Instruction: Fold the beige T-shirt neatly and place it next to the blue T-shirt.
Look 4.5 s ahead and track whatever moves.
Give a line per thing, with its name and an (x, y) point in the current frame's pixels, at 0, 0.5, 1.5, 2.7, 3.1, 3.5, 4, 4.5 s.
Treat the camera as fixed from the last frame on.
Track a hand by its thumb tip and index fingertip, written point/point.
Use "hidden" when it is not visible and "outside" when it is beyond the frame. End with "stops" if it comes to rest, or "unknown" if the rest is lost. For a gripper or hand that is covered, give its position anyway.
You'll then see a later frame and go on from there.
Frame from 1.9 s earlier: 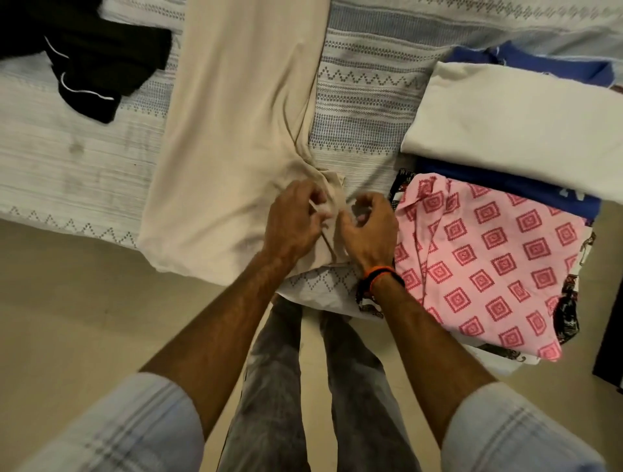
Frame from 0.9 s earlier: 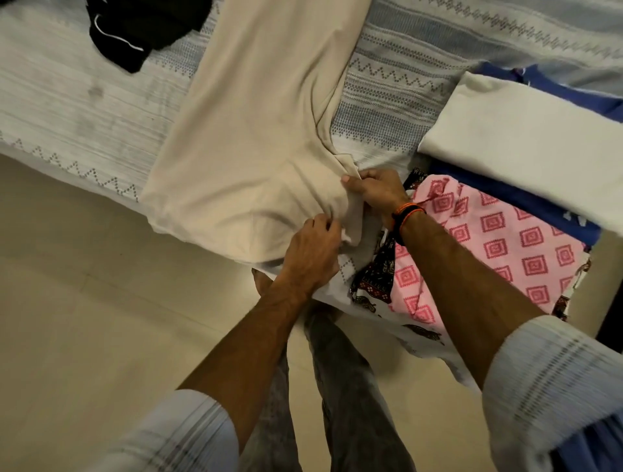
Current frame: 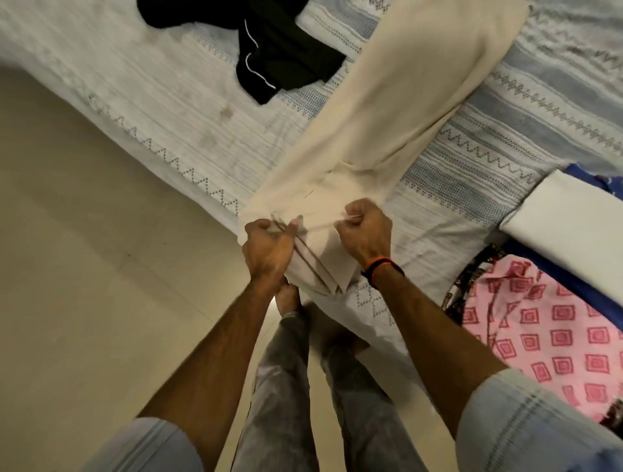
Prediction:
beige T-shirt: (385, 126) (383, 129) (364, 141) (380, 131) (398, 96) (395, 110) (398, 105) (393, 122)
left hand: (303, 211)/(274, 222) (293, 213)/(274, 196) (279, 231)/(263, 223) (294, 168)/(300, 178) (324, 60)/(333, 98) (317, 200)/(343, 151) (308, 178)/(340, 155) (296, 185)/(325, 175)
right hand: (341, 223)/(346, 212) (338, 234)/(365, 237) (328, 263)/(338, 265) (390, 221)/(390, 216) (442, 123)/(435, 127) (343, 209)/(369, 172) (373, 203)/(373, 173) (369, 232)/(370, 215)

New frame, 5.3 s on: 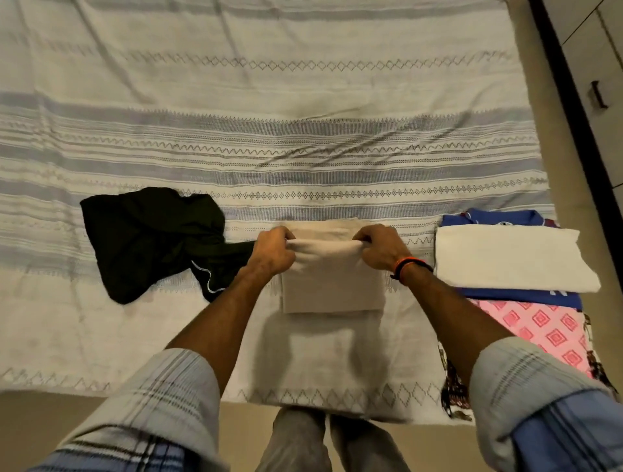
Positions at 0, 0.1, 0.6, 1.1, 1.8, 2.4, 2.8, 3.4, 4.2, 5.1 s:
beige T-shirt: (331, 268) (330, 258) (327, 253) (326, 256) (328, 256) (328, 256) (349, 257) (486, 269) (523, 249) (507, 250)
left hand: (284, 252)/(290, 238) (283, 226)/(285, 212) (332, 253)/(311, 223) (327, 257)/(310, 227) (305, 251)/(271, 245) (309, 256)/(299, 246) (328, 253)/(318, 240) (478, 267)/(450, 247) (507, 252)/(474, 229) (512, 268)/(493, 225)
right hand: (369, 250)/(356, 242) (365, 227)/(361, 209) (331, 250)/(341, 224) (332, 254)/(346, 227) (350, 252)/(375, 242) (346, 248)/(356, 243) (371, 250)/(382, 244) (529, 261)/(533, 258) (564, 255)/(585, 233) (514, 264)/(530, 226)

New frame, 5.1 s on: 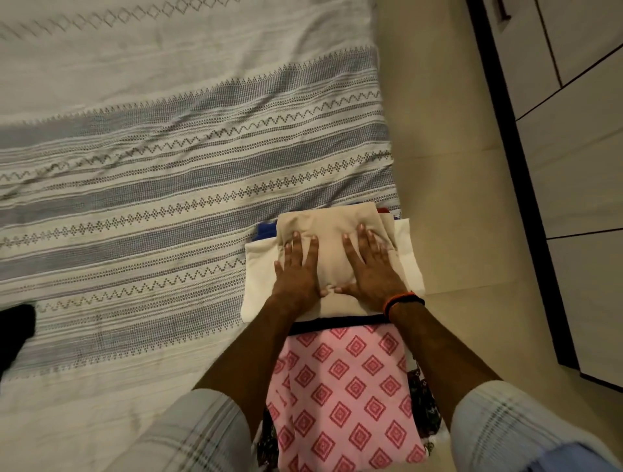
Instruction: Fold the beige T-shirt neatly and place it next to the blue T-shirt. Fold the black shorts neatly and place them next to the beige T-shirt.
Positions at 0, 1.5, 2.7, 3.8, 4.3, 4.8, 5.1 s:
beige T-shirt: (333, 261) (283, 261) stops
black shorts with white piping: (12, 329) (12, 329) outside outside outside outside outside
left hand: (333, 287)/(311, 234) outside outside unknown
right hand: (330, 285)/(350, 230) outside outside unknown

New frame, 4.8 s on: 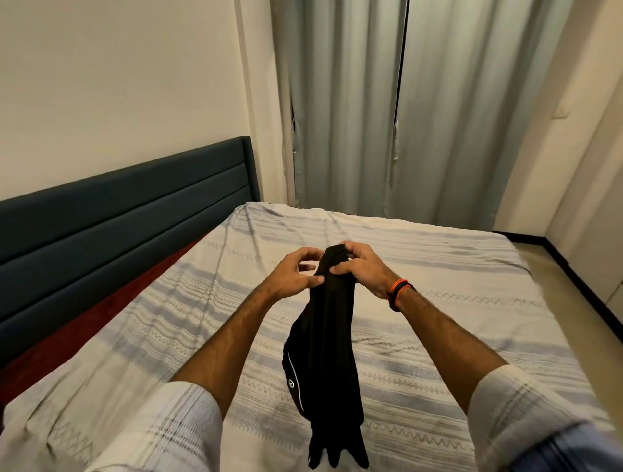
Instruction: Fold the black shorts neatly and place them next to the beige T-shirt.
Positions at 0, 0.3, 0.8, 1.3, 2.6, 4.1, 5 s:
black shorts with white piping: (326, 355) (326, 355) (330, 356) (274, 370) (319, 363) (322, 339) (322, 329)
left hand: (321, 279)/(323, 257) (322, 281)/(317, 267) (297, 271)/(301, 269) (257, 261)/(270, 253) (254, 278)/(258, 270) (264, 271)/(251, 260) (247, 235)/(249, 242)
right hand: (331, 268)/(328, 255) (332, 273)/(333, 261) (355, 304)/(361, 298) (409, 293)/(404, 289) (372, 310)/(387, 313) (417, 270)/(424, 268) (401, 245)/(396, 242)

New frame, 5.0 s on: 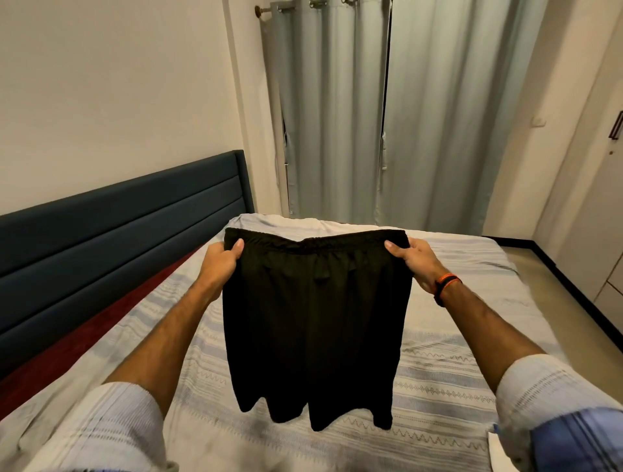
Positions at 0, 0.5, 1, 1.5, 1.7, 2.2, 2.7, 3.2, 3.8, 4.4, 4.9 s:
black shorts with white piping: (314, 326) (314, 322) (313, 331) (319, 337) (322, 341) (313, 338) (320, 332) (350, 361) (358, 385) (341, 376) (326, 268)
left hand: (240, 239)/(243, 246) (243, 240)/(253, 241) (302, 253)/(294, 260) (310, 288)/(322, 274) (306, 283)/(311, 263) (301, 291)/(296, 277) (303, 276)/(282, 257) (311, 274)/(302, 271) (319, 300)/(313, 276) (310, 286)/(305, 280) (305, 238)/(304, 233)
right hand: (386, 244)/(382, 242) (391, 233)/(381, 233) (318, 252)/(326, 263) (312, 257)/(315, 264) (315, 265)/(316, 257) (337, 253)/(331, 243) (363, 267)/(358, 258) (381, 267)/(376, 260) (393, 301)/(394, 289) (372, 283)/(372, 283) (357, 238)/(361, 239)

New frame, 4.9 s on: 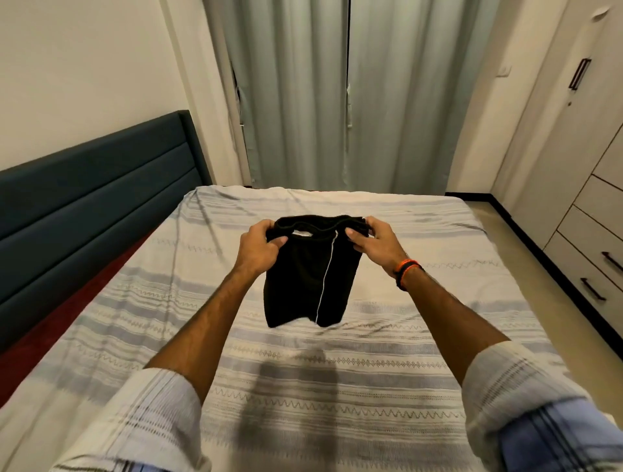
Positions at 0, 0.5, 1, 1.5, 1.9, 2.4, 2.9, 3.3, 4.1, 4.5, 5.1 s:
black shorts with white piping: (311, 271) (327, 376) outside outside (330, 456) (325, 433) (322, 442) (321, 437) (324, 441) (353, 433) outside
left hand: (283, 237)/(280, 230) (289, 381)/(289, 368) outside outside (307, 471)/(297, 459) (304, 414)/(289, 395) outside/(312, 430) (302, 450)/(284, 422) (307, 446)/(297, 428) (335, 436)/(324, 414) outside/(407, 442)
right hand: (346, 231)/(349, 230) (358, 378)/(365, 376) outside outside (365, 462)/(371, 453) (346, 401)/(354, 386) (337, 463)/(338, 421) (349, 434)/(360, 413) (344, 435)/(352, 423) (372, 428)/(381, 413) (474, 469)/(477, 449)

